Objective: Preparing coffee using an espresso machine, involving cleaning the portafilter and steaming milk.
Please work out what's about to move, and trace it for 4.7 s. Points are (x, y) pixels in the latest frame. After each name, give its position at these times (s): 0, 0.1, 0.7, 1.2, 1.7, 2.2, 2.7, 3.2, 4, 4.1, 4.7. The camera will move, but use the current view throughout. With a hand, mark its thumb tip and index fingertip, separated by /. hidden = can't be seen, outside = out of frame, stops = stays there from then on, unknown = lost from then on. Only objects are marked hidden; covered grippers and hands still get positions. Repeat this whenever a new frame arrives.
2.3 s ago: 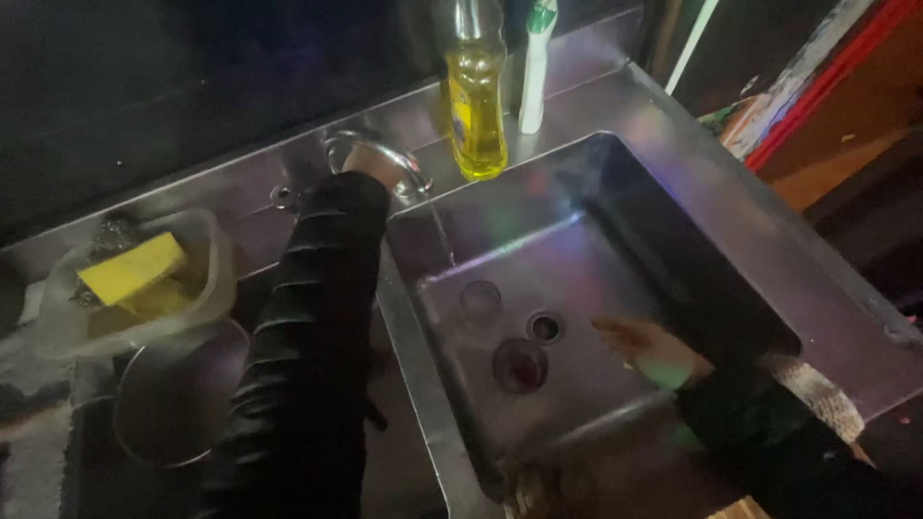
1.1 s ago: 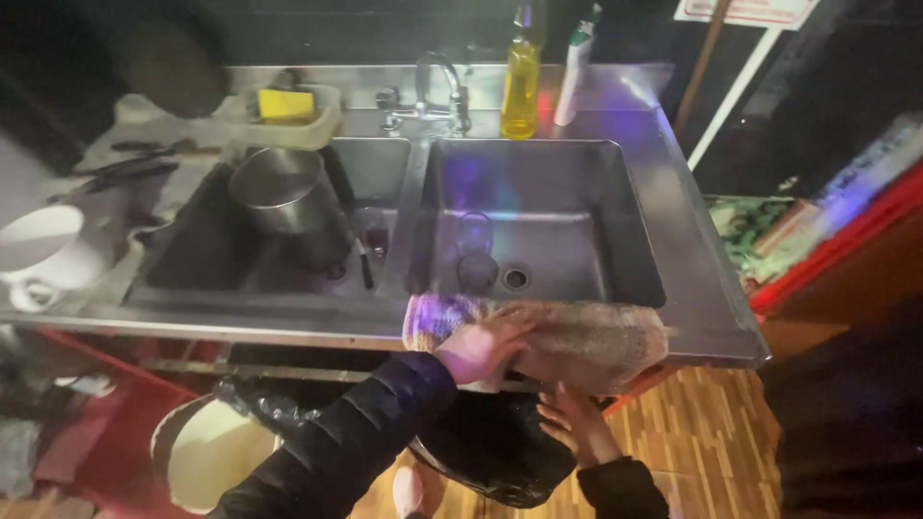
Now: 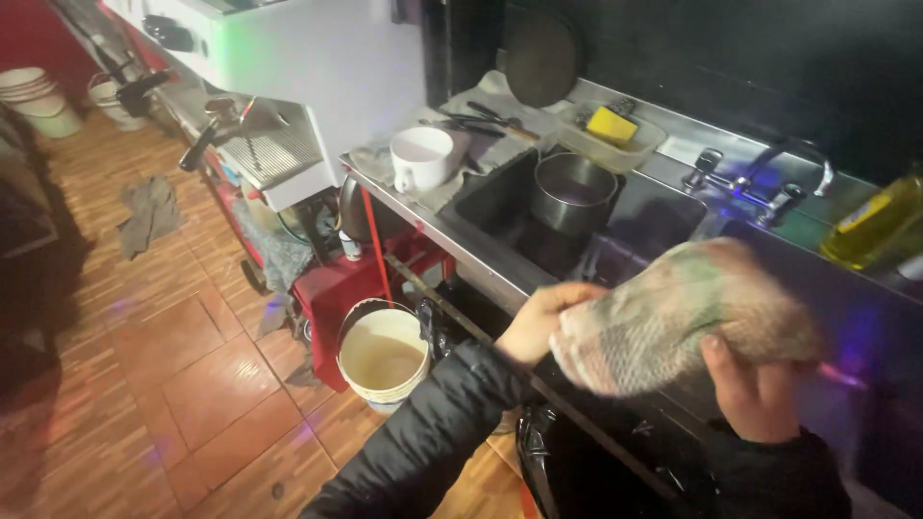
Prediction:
striped woven dish towel: (678, 317) (666, 310) (641, 308) (619, 270) (517, 275) (485, 265) (535, 278) stops
white cloth with orange trim: (456, 141) (456, 141) (456, 141) (456, 141) (456, 141) (469, 162) (498, 102) (461, 187) (409, 305) (397, 316) (335, 332)
left hand: (594, 311)/(610, 298) (585, 274)/(594, 268) (611, 374)/(606, 299) (551, 228)/(562, 213) (502, 301)/(526, 258) (483, 304)/(502, 284) (472, 215)/(480, 186) (448, 219)/(474, 212) (397, 341)/(410, 325) (364, 330)/(358, 309) (322, 350)/(316, 345)
right hand: (714, 339)/(725, 294) (704, 322)/(709, 300) (622, 333)/(663, 302) (642, 310)/(689, 295) (549, 255)/(569, 229) (477, 175)/(482, 172) (520, 113)/(528, 103) (498, 218)/(468, 202) (434, 290)/(441, 259) (427, 293)/(422, 280) (336, 307)/(323, 292)

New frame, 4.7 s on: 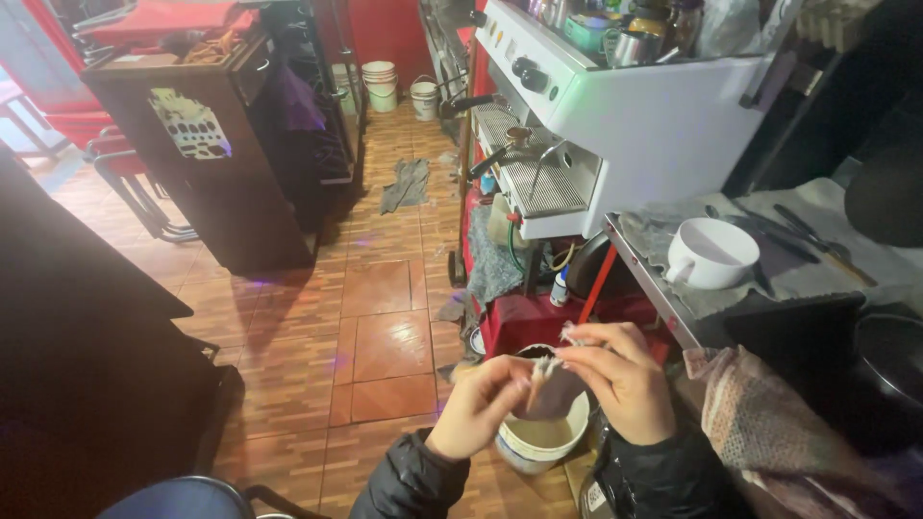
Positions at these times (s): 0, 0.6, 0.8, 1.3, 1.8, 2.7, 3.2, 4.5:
white cloth with orange trim: (552, 386) (518, 403) (503, 412) (509, 394) (480, 328) (506, 410) (518, 355) (539, 403)
left hand: (532, 394)/(528, 386) (512, 374)/(504, 357) (513, 382)/(504, 329) (462, 355)/(456, 343) (482, 341)/(476, 300) (524, 408)/(530, 368) (492, 394)/(528, 348) (502, 462)/(539, 398)
right hand: (567, 366)/(564, 348) (527, 361)/(522, 334) (533, 378)/(530, 359) (561, 343)/(565, 338) (539, 357)/(518, 355) (545, 346)/(520, 360) (576, 379)/(551, 384) (562, 370)/(552, 369)

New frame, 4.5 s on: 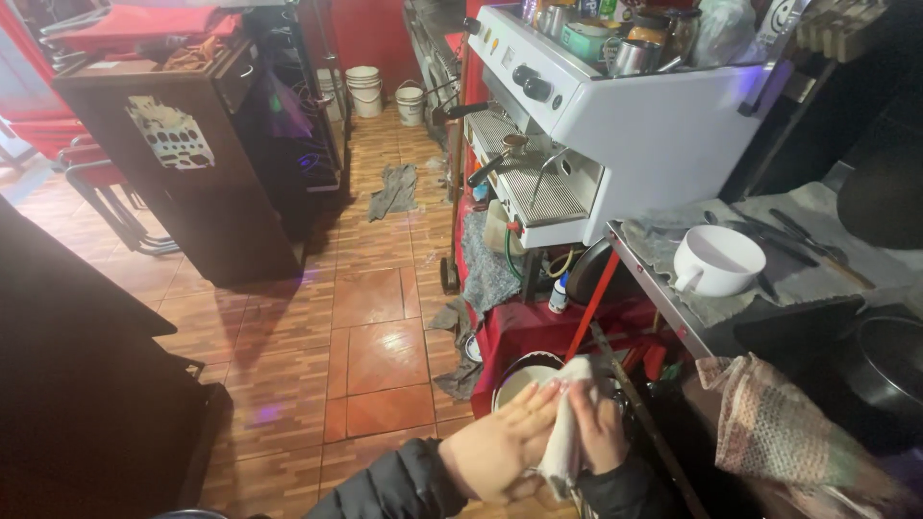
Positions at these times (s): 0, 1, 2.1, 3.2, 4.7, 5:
white cloth with orange trim: (565, 425) (575, 383) (524, 406) (513, 424) (495, 407) (494, 421)
left hand: (532, 491)/(566, 421) (555, 473)/(567, 388) (501, 349)/(495, 362) (471, 354)/(490, 391) (470, 380)/(494, 376) (465, 379)/(493, 381)
right hand: (581, 386)/(568, 384) (592, 378)/(595, 367) (544, 412)/(518, 418) (508, 463)/(501, 433) (474, 431)/(470, 396) (481, 438)/(471, 397)

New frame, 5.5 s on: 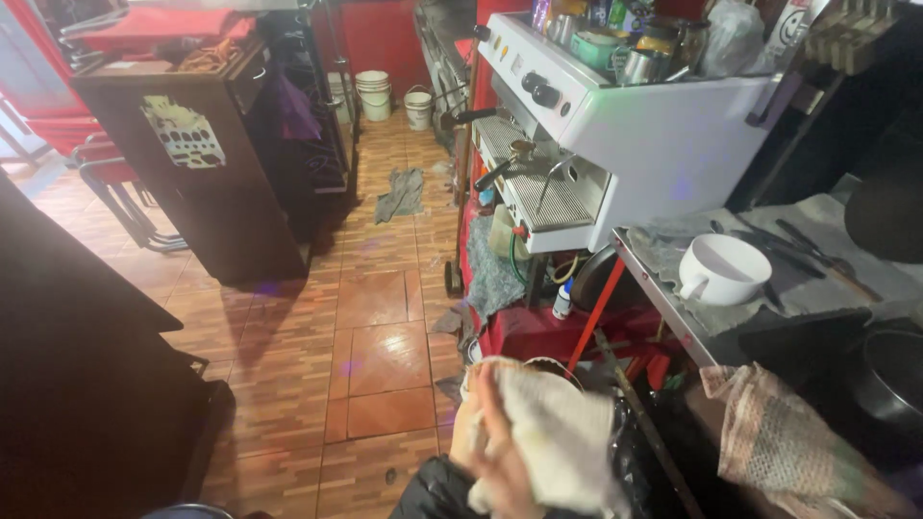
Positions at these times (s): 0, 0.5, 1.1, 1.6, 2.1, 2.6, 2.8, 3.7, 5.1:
white cloth with orange trim: (555, 432) (508, 426) (489, 418) (538, 372) (572, 377) (541, 427) (539, 422) (524, 367) (614, 280)
left hand: (474, 394)/(497, 396) (473, 381)/(493, 394) (467, 378)/(480, 384) (551, 445)/(575, 406) (556, 467)/(573, 423) (608, 501)/(593, 388) (594, 488)/(582, 391) (546, 397)/(526, 355) (596, 333)/(601, 272)
right hand: (480, 438)/(494, 389) (475, 429)/(488, 388) (494, 449)/(488, 438) (574, 395)/(560, 379) (607, 387)/(573, 372) (608, 392)/(599, 379) (599, 391)/(585, 394) (557, 410)/(545, 387) (608, 314)/(612, 304)

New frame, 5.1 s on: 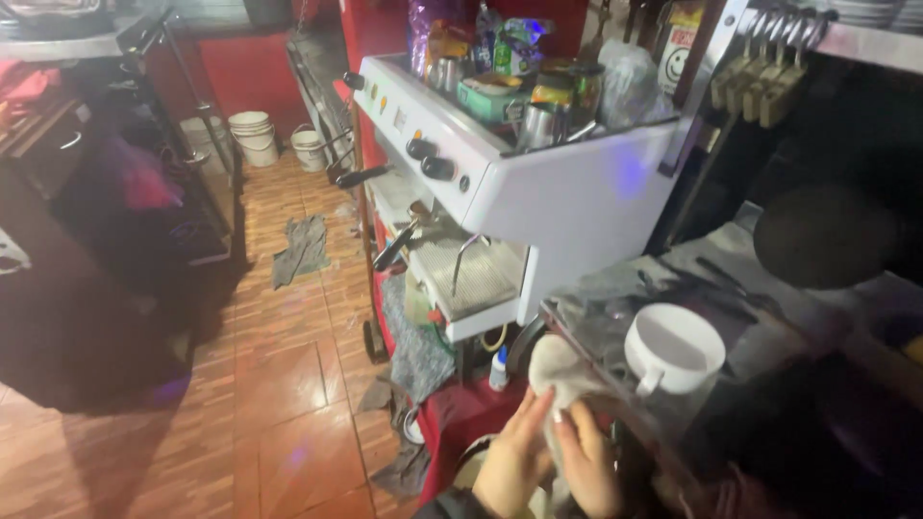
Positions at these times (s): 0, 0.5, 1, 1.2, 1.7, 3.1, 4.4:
white cloth with orange trim: (565, 382) (580, 282) (592, 324) stops
black-handled portafilter with coffee grounds: (408, 231) (408, 231) (408, 231) (408, 231) (429, 240) outside outside
left hand: (560, 468)/(555, 395) (581, 288)/(580, 266) (482, 295)/(478, 296) (394, 257)/(378, 245) (420, 272)/(422, 273) outside outside
right hand: (563, 419)/(565, 403) (602, 386)/(611, 358) (544, 353)/(543, 341) (467, 332)/(459, 331) (432, 314)/(426, 314) outside outside

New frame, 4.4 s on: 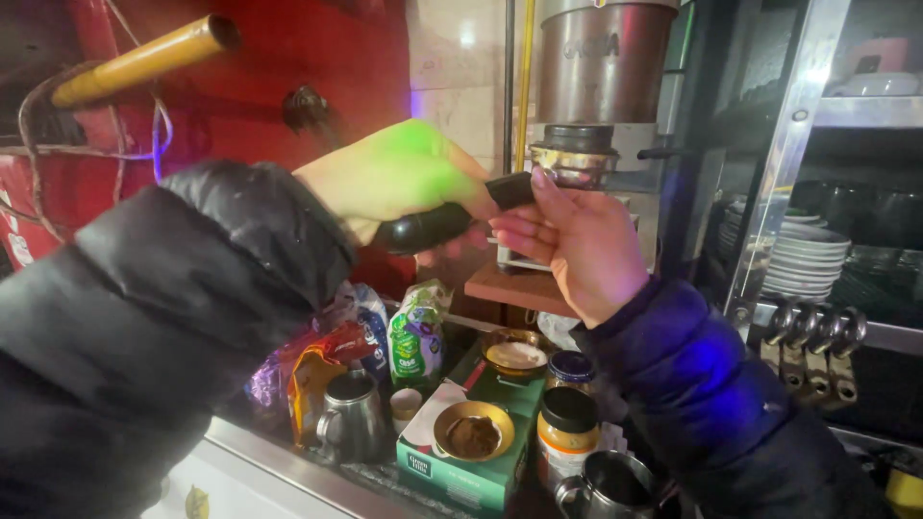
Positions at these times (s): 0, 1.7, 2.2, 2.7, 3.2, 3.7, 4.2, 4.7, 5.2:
black-handled portafilter with coffee grounds: (537, 183) outside outside outside outside outside outside outside outside
left hand: (483, 208)/(489, 223) outside outside outside outside outside outside outside outside

